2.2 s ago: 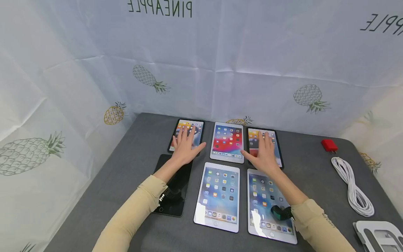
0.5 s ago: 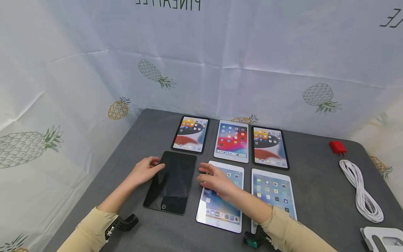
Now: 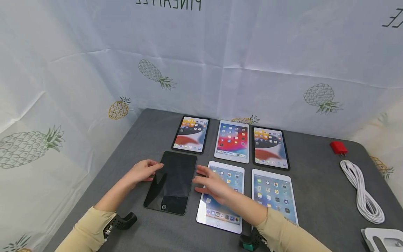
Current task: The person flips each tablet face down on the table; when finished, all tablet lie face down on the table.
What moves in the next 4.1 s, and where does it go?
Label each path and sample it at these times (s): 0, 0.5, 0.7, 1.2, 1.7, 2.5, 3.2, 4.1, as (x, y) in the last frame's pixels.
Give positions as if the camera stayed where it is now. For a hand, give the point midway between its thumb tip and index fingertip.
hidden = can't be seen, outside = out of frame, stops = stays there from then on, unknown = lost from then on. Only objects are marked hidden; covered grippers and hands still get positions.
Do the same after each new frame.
space gray tablet with black front: (172, 181) (172, 180) (172, 181) (173, 177) (178, 174) (185, 173) (186, 172) (190, 173)
left hand: (158, 167) (158, 167) (157, 169) (161, 161) (174, 157) (184, 172) (185, 195) (190, 202)
right hand: (194, 175) (192, 176) (192, 176) (190, 172) (183, 142) (188, 142) (192, 141) (198, 143)

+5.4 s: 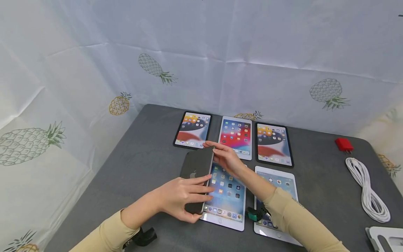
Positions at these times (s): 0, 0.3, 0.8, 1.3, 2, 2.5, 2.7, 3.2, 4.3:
space gray tablet with black front: (196, 179) (186, 179) (183, 178) (181, 177) stops
left hand: (206, 210) (199, 210) (193, 209) (192, 208) (192, 208) (192, 208) (195, 205) (206, 206) (205, 205)
right hand: (209, 146) (204, 149) (202, 157) (200, 157) (199, 158) (199, 158) (202, 158) (226, 158) (240, 166)

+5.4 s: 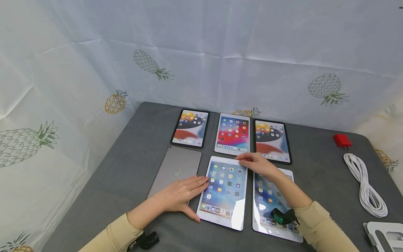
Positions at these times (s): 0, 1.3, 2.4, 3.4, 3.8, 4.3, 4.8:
gold tablet with white front: (224, 191) (220, 186) (219, 184) (225, 184) (230, 185) stops
left hand: (203, 206) (203, 182) (207, 178) (231, 188) (233, 210) (233, 212) (239, 214)
right hand: (238, 162) (232, 157) (213, 151) (227, 148) (232, 148) (234, 149) (237, 146)

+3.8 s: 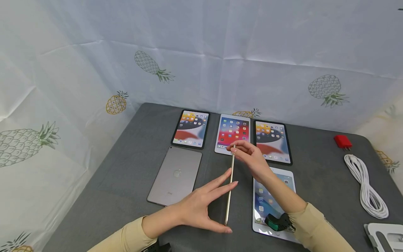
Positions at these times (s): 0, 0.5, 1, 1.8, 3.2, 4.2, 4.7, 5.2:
gold tablet with white front: (230, 185) (225, 189) (228, 188) (222, 189) stops
left hand: (233, 211) (234, 212) (239, 214) (238, 222) (240, 223) (246, 221) (257, 216) (258, 217)
right hand: (232, 149) (234, 149) (237, 147) (237, 160) (235, 163) (256, 161) (289, 164) (297, 175)

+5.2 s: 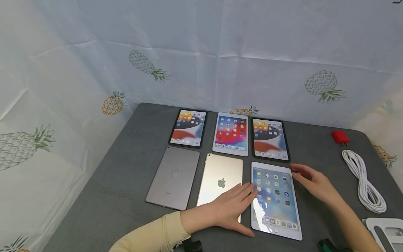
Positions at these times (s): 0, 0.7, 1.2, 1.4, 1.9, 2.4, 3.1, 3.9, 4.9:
gold tablet with white front: (274, 199) (274, 199) (275, 200) (276, 200) (276, 200) (276, 197) (271, 191) (268, 190) (271, 187)
left hand: (257, 216) (259, 215) (259, 215) (259, 215) (258, 216) (260, 215) (259, 215) (266, 217) (278, 222)
right hand: (295, 172) (292, 171) (295, 169) (295, 167) (292, 168) (295, 166) (288, 162) (275, 160) (268, 154)

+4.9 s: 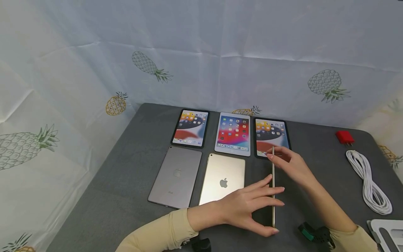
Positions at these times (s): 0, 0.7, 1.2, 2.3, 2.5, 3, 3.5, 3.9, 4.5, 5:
gold tablet with white front: (273, 188) (284, 191) (287, 192) (283, 194) (284, 194) (284, 196) (280, 197) stops
left hand: (280, 223) (303, 228) (307, 230) (298, 225) (286, 222) (275, 219) (272, 219) unknown
right hand: (270, 154) (282, 153) (286, 152) (295, 155) (295, 157) (296, 162) (291, 169) stops

